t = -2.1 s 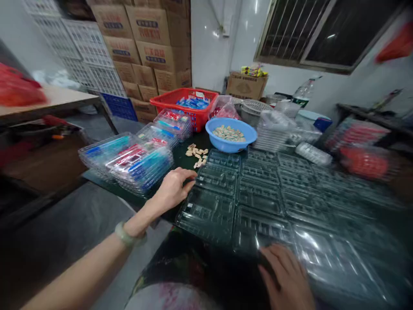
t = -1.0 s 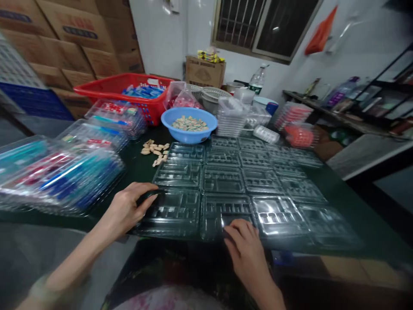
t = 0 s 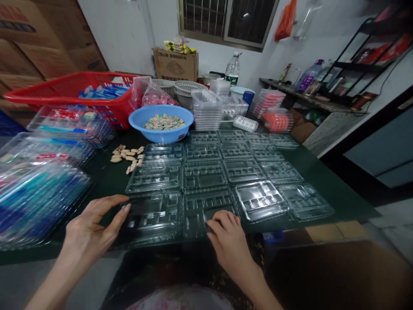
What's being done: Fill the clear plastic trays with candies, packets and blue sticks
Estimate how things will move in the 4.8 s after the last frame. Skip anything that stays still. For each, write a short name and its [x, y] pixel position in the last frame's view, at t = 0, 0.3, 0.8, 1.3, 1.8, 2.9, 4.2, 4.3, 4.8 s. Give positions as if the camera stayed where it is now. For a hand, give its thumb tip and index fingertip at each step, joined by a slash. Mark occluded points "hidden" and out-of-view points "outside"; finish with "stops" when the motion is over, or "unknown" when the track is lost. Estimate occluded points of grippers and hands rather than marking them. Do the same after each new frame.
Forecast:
clear plastic tray: [210, 213] [210, 213] [211, 215] [217, 232] [218, 250] [209, 223] [200, 215] [200, 215] [200, 219]
left hand: [129, 207]/[129, 199] [141, 198]/[142, 188] [156, 199]/[157, 190] [204, 202]/[211, 193] [209, 208]/[210, 199] [177, 241]/[171, 224] [151, 239]/[150, 228] [151, 239]/[151, 228] [166, 240]/[171, 229]
right hand: [214, 231]/[208, 227] [216, 233]/[208, 225] [223, 235]/[214, 231] [239, 252]/[228, 253] [247, 241]/[230, 238] [224, 244]/[214, 243] [216, 232]/[205, 231] [215, 232]/[204, 231] [222, 193]/[217, 194]

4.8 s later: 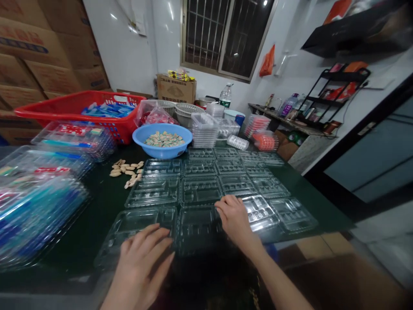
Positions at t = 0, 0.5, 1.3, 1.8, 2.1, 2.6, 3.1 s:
clear plastic tray: [201, 189] [199, 191] [200, 191] [186, 197] [157, 245] [169, 193] [194, 186]
left hand: [167, 255]/[172, 243] [185, 255]/[192, 248] [187, 254]/[195, 246] [139, 221]/[138, 212] [161, 213]/[168, 210] [174, 207]/[166, 206] [186, 231]/[182, 220]
right hand: [220, 206]/[215, 208] [216, 198]/[215, 199] [219, 195]/[216, 197] [218, 201]/[211, 202] [204, 225]/[199, 228] [165, 239]/[172, 228] [208, 201]/[205, 204]

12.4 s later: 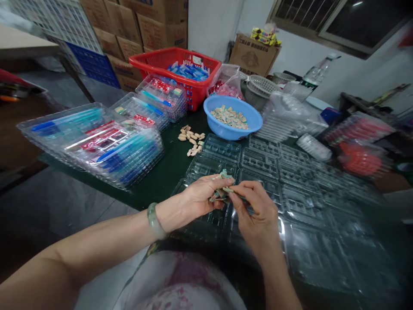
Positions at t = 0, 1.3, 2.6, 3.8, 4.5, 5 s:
handful of green-and-white packets: [221, 188] [224, 189] [192, 182] [165, 181] [169, 182] [171, 182]
small green-and-white packet: [228, 189] [235, 188] [229, 160] [237, 145] stops
left hand: [236, 181]/[228, 182] [233, 180]/[231, 183] [200, 171]/[198, 173] [172, 174]/[174, 170] [178, 176]/[180, 171] [178, 175]/[181, 172]
right hand: [235, 195]/[228, 191] [237, 189]/[234, 190] [231, 162]/[231, 162] [237, 140]/[237, 144] [235, 144]/[235, 145] [235, 146]/[236, 146]

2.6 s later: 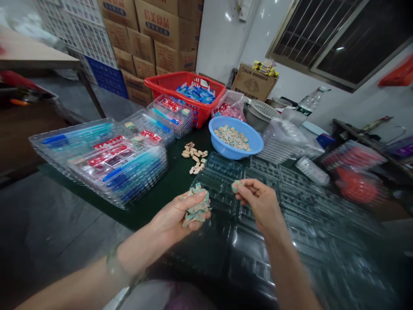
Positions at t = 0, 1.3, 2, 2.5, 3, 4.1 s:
handful of green-and-white packets: [197, 205] [169, 201] [173, 203] [174, 202] [174, 203] [191, 215]
small green-and-white packet: [236, 186] [240, 165] [239, 166] [237, 165] stops
left hand: [206, 194]/[203, 196] [177, 194]/[179, 190] [183, 197]/[184, 191] [183, 195]/[185, 192] [183, 194]/[185, 192] [206, 206]/[205, 211]
right hand: [237, 186]/[236, 186] [240, 160]/[240, 163] [238, 163]/[238, 165] [238, 165]/[238, 165] [239, 166]/[238, 165] [205, 193]/[205, 196]

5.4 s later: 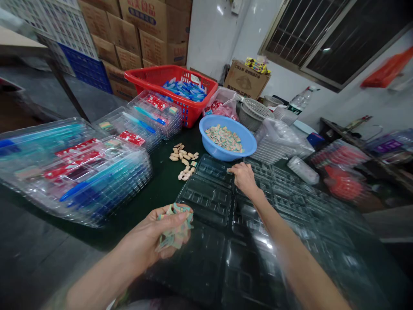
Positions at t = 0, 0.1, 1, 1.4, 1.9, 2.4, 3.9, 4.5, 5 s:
handful of green-and-white packets: [175, 226] [177, 227] [181, 237] [182, 238] [182, 239] [175, 241] stops
small green-and-white packet: hidden hidden [192, 223] [196, 214] [190, 220] [232, 193] [224, 192] stops
left hand: [189, 214]/[192, 214] [192, 214]/[194, 214] [196, 232]/[198, 232] [197, 235]/[200, 233] [196, 239]/[197, 240] [193, 231]/[196, 221] [190, 227]/[192, 223] [191, 226]/[193, 222] [194, 227]/[194, 223]
right hand: [234, 172]/[228, 173] [235, 173]/[228, 173] [201, 223]/[196, 227] [199, 215]/[200, 218] [192, 222]/[193, 225] [234, 193]/[232, 195] [227, 188]/[227, 191] stops

